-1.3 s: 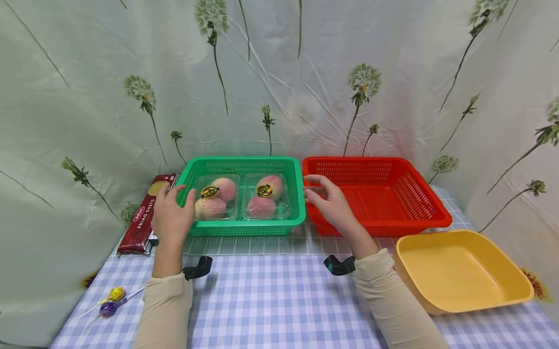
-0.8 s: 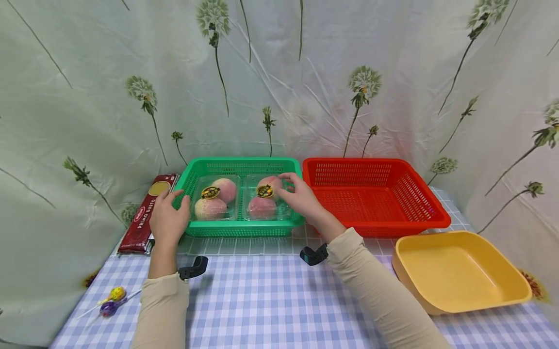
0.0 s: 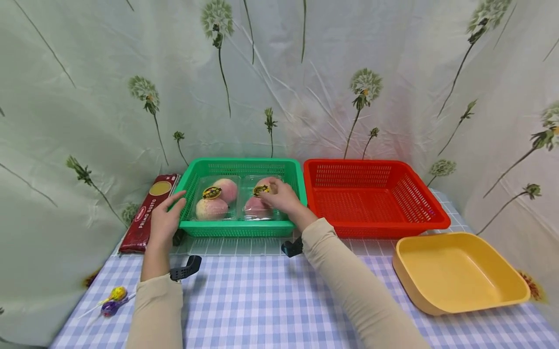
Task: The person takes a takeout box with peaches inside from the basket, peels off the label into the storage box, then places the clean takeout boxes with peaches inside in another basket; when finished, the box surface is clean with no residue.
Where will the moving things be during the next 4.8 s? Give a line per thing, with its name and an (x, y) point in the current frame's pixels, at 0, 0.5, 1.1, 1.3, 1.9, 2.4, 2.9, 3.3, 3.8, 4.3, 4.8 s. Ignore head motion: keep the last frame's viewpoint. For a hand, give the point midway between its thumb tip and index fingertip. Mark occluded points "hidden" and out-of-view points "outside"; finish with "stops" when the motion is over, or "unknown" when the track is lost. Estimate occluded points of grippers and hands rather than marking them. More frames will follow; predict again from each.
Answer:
clear plastic box of peaches: (263, 198) (263, 197) (262, 198) (262, 198) (260, 199) (261, 197) (260, 195) (261, 195) (263, 186) (271, 183) (279, 199)
round black and gold label: (261, 191) (262, 191) (258, 193) (258, 194) (258, 197) (255, 191) (251, 190) (253, 191) (258, 177) (269, 174) (279, 191)
right hand: (261, 187) (259, 190) (259, 189) (259, 190) (267, 188) (264, 181) (259, 180) (263, 179) (272, 167) (285, 164) (294, 178)

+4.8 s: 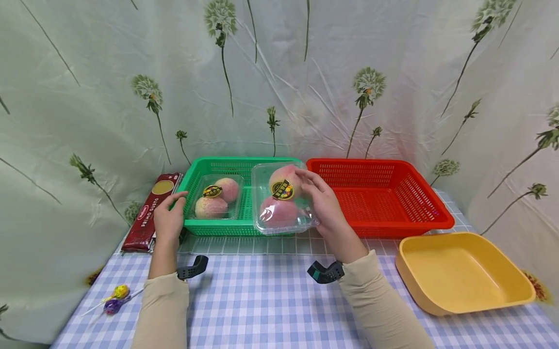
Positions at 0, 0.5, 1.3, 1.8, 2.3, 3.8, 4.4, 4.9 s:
clear plastic box of peaches: (282, 198) (291, 218) (300, 239) (309, 262) (305, 275) (308, 272) stops
round black and gold label: (282, 190) (291, 211) (303, 236) (313, 262) (310, 274) (311, 264) stops
left hand: (178, 193) (178, 193) (178, 194) (177, 193) (178, 193) (199, 181) (272, 232) (283, 248)
right hand: (297, 177) (303, 195) (308, 212) (309, 233) (303, 246) (322, 246) (335, 252) (333, 255)

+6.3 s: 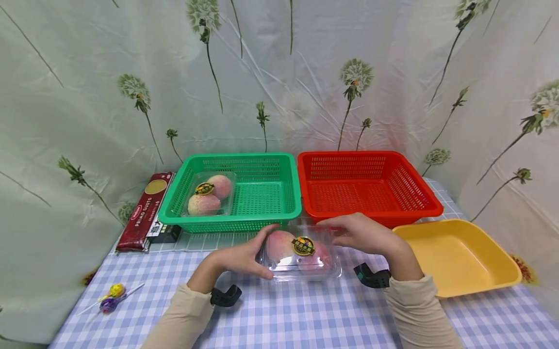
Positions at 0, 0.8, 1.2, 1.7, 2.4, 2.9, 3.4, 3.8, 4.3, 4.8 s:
round black and gold label: (303, 246) (304, 246) (303, 246) (303, 247) (303, 247) (304, 246) (304, 248) (307, 249) (316, 250) (336, 235)
right hand: (322, 238) (299, 239) (297, 243) (298, 242) (298, 242) (297, 241) (299, 246) (305, 243) (312, 242) (331, 231)

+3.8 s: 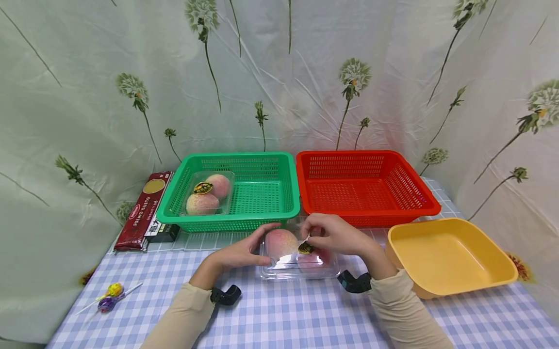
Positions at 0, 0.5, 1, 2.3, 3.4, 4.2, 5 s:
round black and gold label: (306, 248) (315, 249) (335, 234) (396, 224) (407, 245) (405, 250) (405, 250)
right hand: (304, 242) (310, 241) (329, 230) (391, 221) (408, 242) (409, 239) (411, 187)

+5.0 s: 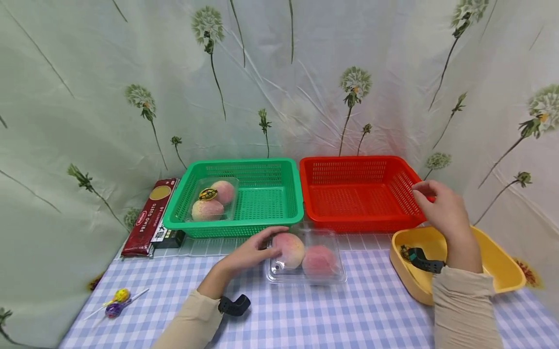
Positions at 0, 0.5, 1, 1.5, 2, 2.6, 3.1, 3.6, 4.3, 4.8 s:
clear plastic box of peaches: (304, 257) (305, 256) (308, 261) (309, 261) (322, 268) (356, 229) (367, 196) (362, 185) (358, 195) (363, 197)
left hand: (282, 241) (284, 235) (284, 237) (286, 238) (297, 242) (321, 210) (335, 179) (344, 172) (346, 183) (350, 196)
right hand: (414, 191) (422, 195) (419, 203) stops

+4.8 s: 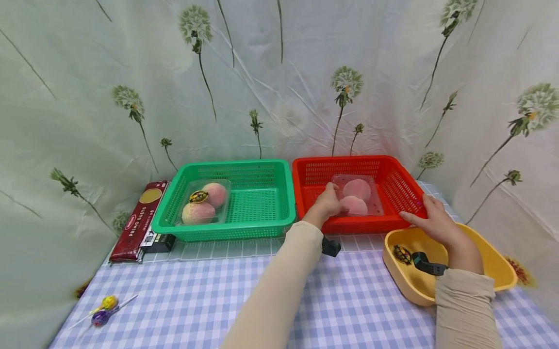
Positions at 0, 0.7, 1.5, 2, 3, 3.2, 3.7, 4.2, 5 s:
clear plastic box of peaches: (355, 197) (372, 197) stops
left hand: (343, 197) (354, 203) (356, 196) (333, 207) (229, 199) (210, 196) (167, 201) (162, 204) (161, 206)
right hand: (414, 202) (411, 203) (413, 202) (412, 202) (412, 202) (412, 203) (412, 203) (411, 201) (358, 185)

